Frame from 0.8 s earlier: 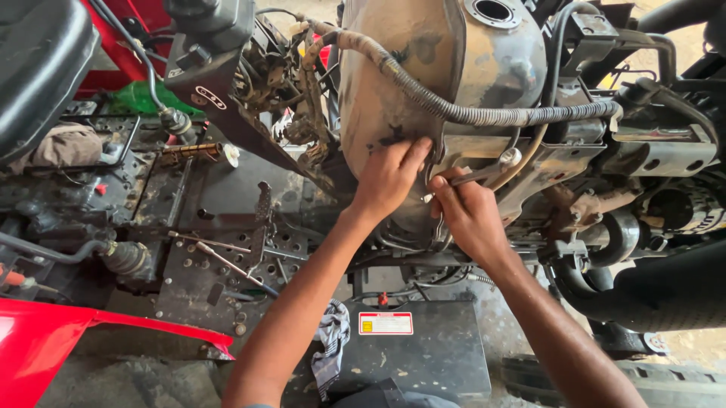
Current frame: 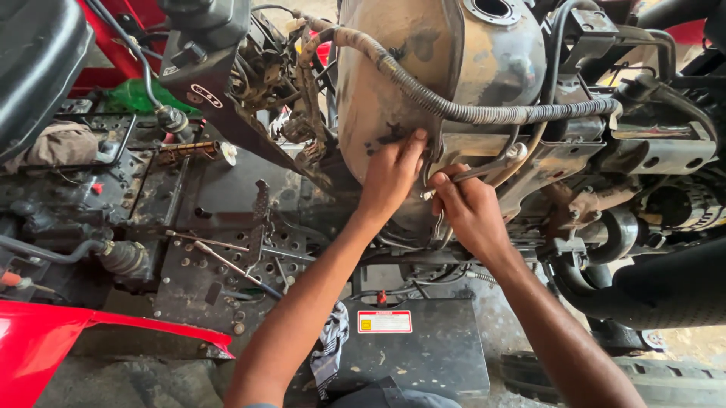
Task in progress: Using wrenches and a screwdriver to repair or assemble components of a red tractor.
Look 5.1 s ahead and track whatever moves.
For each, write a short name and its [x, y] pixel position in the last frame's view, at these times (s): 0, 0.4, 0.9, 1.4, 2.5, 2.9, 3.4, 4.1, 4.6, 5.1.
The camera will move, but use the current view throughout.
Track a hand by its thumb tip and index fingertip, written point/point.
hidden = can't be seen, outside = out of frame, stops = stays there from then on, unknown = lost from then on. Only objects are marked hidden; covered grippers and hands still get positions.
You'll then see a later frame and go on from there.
metal wrench: [476, 172] [482, 170] [483, 167] [484, 168] [485, 173] [484, 176] [480, 181] [478, 187] stops
left hand: [421, 137]/[421, 161] [420, 147]/[416, 161] [431, 162]/[424, 143] [427, 161]/[423, 140] [417, 168]/[424, 152] [414, 161]/[428, 147] [409, 154]/[429, 145] [430, 145]/[426, 135] [423, 141]/[422, 135] [435, 163]/[432, 154]
right hand: [438, 176]/[433, 189] [444, 172]/[438, 187] [442, 171]/[435, 185] [441, 173]/[435, 187] [446, 176]/[441, 194] [446, 178]/[438, 189] [442, 183]/[434, 194] [442, 189]/[433, 199] stops

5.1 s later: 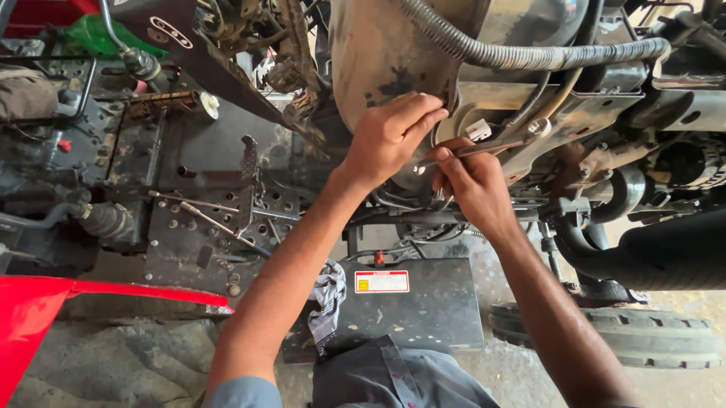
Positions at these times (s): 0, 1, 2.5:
left hand: [441, 116]/[438, 105] [435, 103]/[428, 100] [429, 105]/[431, 95]

